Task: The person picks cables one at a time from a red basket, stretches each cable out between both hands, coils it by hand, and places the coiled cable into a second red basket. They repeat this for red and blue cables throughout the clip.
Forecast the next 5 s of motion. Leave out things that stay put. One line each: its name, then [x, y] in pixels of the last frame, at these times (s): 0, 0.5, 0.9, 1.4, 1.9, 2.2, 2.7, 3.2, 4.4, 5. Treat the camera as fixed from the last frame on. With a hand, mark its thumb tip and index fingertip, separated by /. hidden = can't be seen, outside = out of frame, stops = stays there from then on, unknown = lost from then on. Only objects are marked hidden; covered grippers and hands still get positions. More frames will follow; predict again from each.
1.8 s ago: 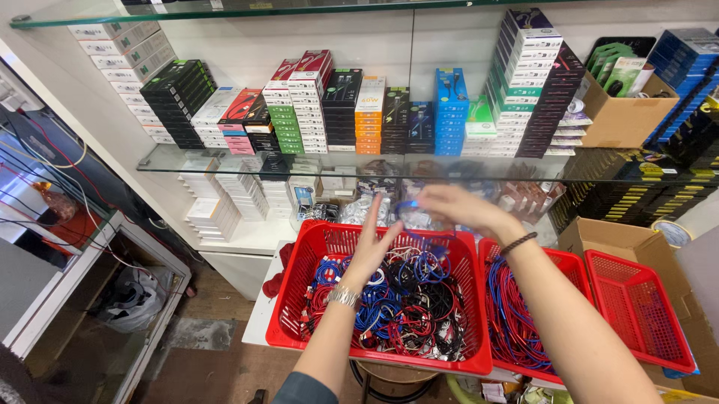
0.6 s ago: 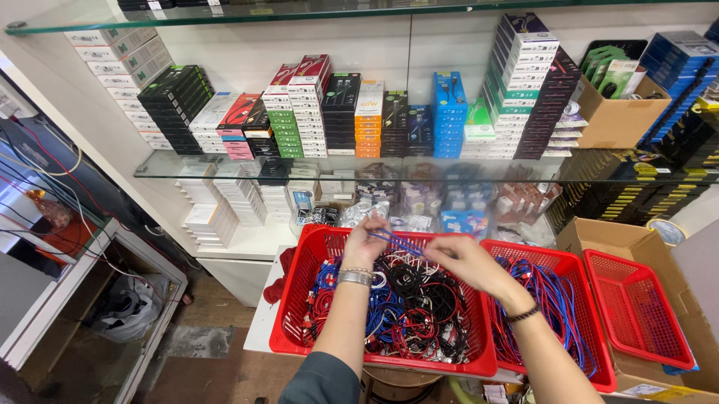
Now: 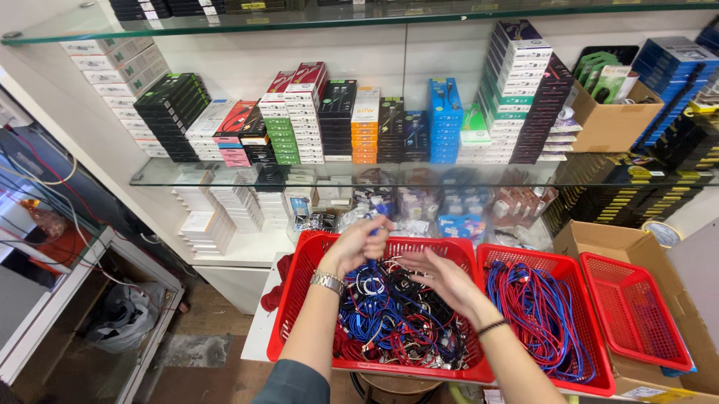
blue cable: [376, 249] [406, 245] [399, 249] [413, 234] [344, 225] [368, 248] [367, 298] [428, 255] [520, 315] hidden
left hand: [381, 218]/[388, 230] [375, 244]/[393, 249] [387, 248]/[381, 248] [385, 264]/[380, 265] [297, 174]/[307, 181] [233, 211]/[234, 218] [280, 194]/[294, 199] [432, 197]/[440, 213] [403, 258]/[404, 255] [328, 313]/[329, 298]
right hand: [429, 253]/[408, 257] [435, 207]/[423, 207] [404, 233]/[389, 232] [431, 195]/[419, 200] [366, 248]/[357, 260] [451, 253]/[465, 266] [466, 271]/[470, 279] [446, 224]/[453, 193] [494, 336]/[499, 337] [435, 284]/[439, 281]

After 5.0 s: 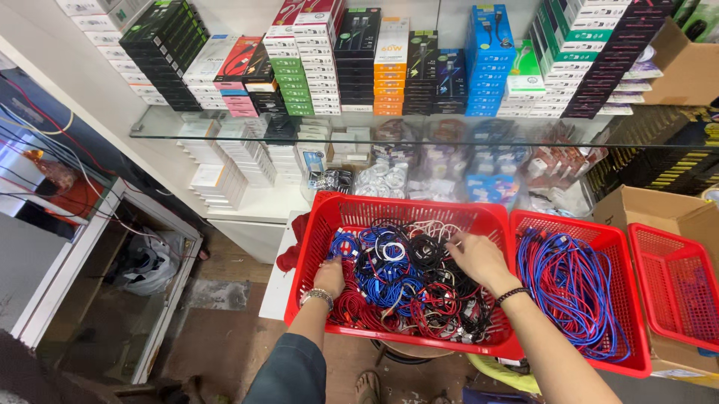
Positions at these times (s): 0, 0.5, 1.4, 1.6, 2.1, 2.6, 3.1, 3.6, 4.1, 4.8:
red cable: hidden [373, 220] [446, 185] [427, 184] [424, 244] [419, 219] [423, 176] [435, 163] [472, 168] [445, 166]
left hand: [338, 267]/[340, 252] [363, 212]/[361, 210] [423, 211]/[410, 190] [435, 202]/[443, 199] [409, 233]/[416, 236] [415, 189]/[429, 201] [405, 196]/[402, 204] [416, 201]/[415, 189] [415, 229]/[411, 227] [429, 230]/[430, 224]
right hand: [449, 246]/[454, 243] [410, 238]/[406, 231] [453, 165]/[445, 172] [467, 165]/[449, 162] [435, 257]/[444, 254] [449, 273]/[443, 271] [436, 174]/[437, 175] [448, 142]/[451, 142] [518, 127]/[502, 133] [460, 134]/[451, 147]

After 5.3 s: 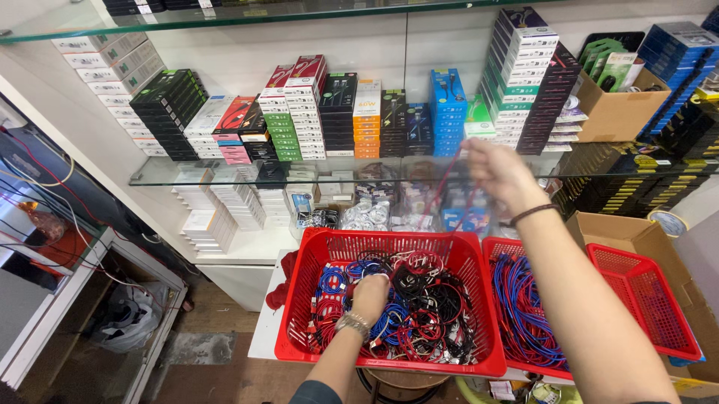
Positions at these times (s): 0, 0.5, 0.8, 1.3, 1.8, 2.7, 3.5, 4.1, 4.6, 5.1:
red cable: [440, 191] [439, 174] [392, 185] [388, 290] [387, 249] [411, 228] [421, 234] [425, 256] [425, 242] [423, 263]
left hand: [389, 283]/[384, 287] [335, 261]/[323, 265] [382, 223]/[436, 247] [380, 221]/[392, 214] [371, 244]/[387, 238] [338, 236]/[344, 246] [314, 210]/[321, 211] [310, 207]/[321, 197] [293, 210]/[304, 204] [289, 217]/[297, 216]
right hand: [470, 139]/[460, 144] [513, 128]/[503, 137] [422, 162]/[413, 165] [405, 325]/[393, 324] [405, 239]/[398, 233] [488, 214]/[480, 217] [531, 234]/[536, 251] [552, 252]/[549, 258] [569, 259]/[567, 258] [581, 251]/[576, 264]

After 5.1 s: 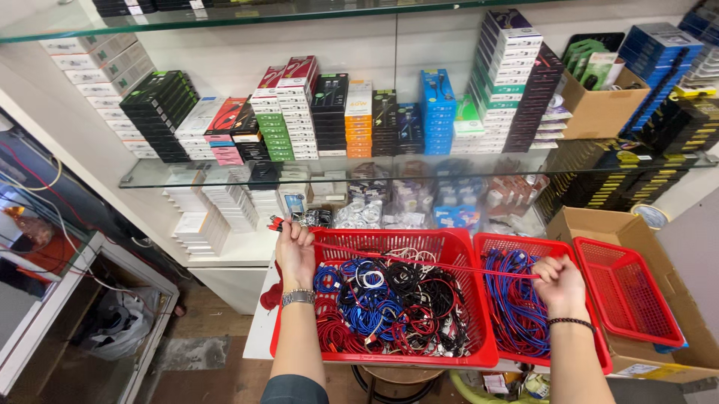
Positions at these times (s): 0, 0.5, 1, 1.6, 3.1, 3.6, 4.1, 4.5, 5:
red cable: [416, 261] [443, 221] [464, 232] [500, 289] [502, 317] hidden hidden hidden hidden
red cable: hidden hidden hidden hidden hidden hidden [333, 342] [343, 282] [339, 228]
left hand: [282, 218]/[289, 218] [449, 212]/[453, 202] [469, 229]/[468, 224] [496, 249]/[503, 253] [489, 285]/[479, 272] [332, 265]/[332, 267] [344, 344]/[338, 327] [346, 276]/[336, 281] [331, 212]/[338, 215]
right hand: [568, 246]/[563, 259] [452, 188]/[446, 194] [477, 229]/[474, 212] [506, 295]/[514, 266] [495, 349]/[502, 326] [487, 268]/[499, 250] [369, 297]/[365, 290] [360, 285]/[352, 263] [354, 227]/[358, 222]

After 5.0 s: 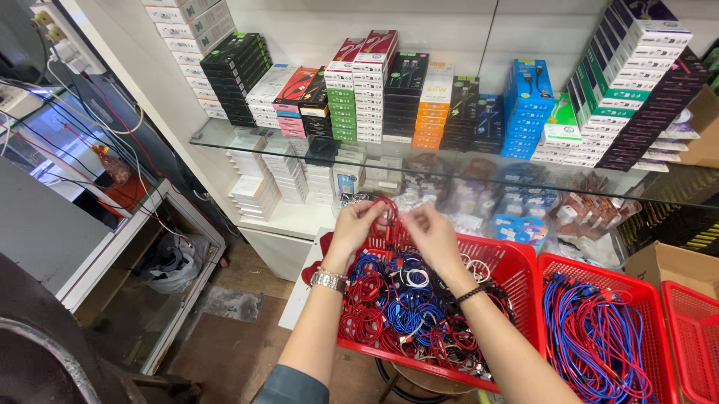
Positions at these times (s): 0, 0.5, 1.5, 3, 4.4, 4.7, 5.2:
red cable: [388, 220] [471, 221] [474, 248] [424, 207] [504, 190] [435, 232] [437, 239]
left hand: [383, 203]/[389, 207] [342, 228]/[352, 233] [362, 210]/[366, 212] [413, 198]/[427, 196] [448, 282]/[453, 286] [432, 201]/[457, 209] [381, 174]/[393, 177]
right hand: [403, 222]/[408, 217] [523, 203]/[514, 216] [597, 276]/[577, 277] [487, 237]/[481, 237] [492, 181]/[478, 183] [438, 240]/[441, 260] [463, 272]/[451, 279]

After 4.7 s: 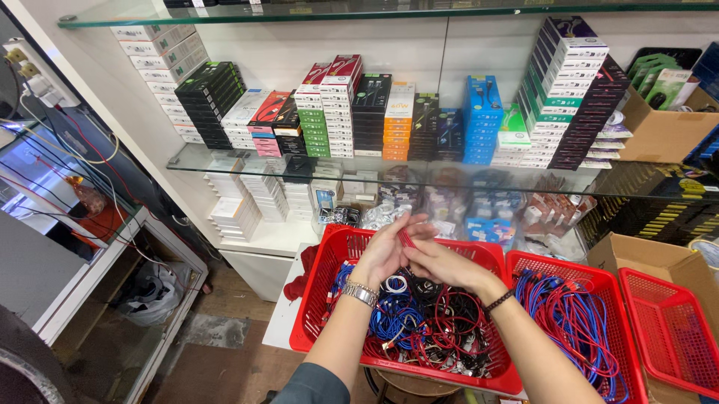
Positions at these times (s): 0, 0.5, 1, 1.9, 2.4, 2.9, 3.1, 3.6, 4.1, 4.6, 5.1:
red cable: [407, 240] [409, 247] [399, 259] [479, 277] [521, 321] [520, 338] [524, 335] hidden hidden hidden hidden
red cable: hidden hidden hidden hidden hidden hidden hidden hidden [366, 279] [388, 243] [400, 236]
left hand: [402, 211]/[425, 217] [353, 189]/[364, 192] [252, 215]/[260, 211] [479, 219]/[499, 233] [515, 256]/[516, 270] [515, 322]/[512, 312] [506, 303]/[506, 300] [370, 276]/[368, 277] [375, 281]/[367, 281] [373, 237]/[377, 240] [361, 248]/[369, 246]
right hand: [411, 248]/[415, 267] [435, 276]/[425, 285] [527, 290]/[504, 290] [509, 232]/[524, 192] [525, 352]/[532, 331] [506, 364]/[516, 344] [511, 347]/[534, 326] [497, 294]/[520, 272] [408, 278]/[403, 271] [405, 247]/[403, 241] [429, 221]/[424, 224]

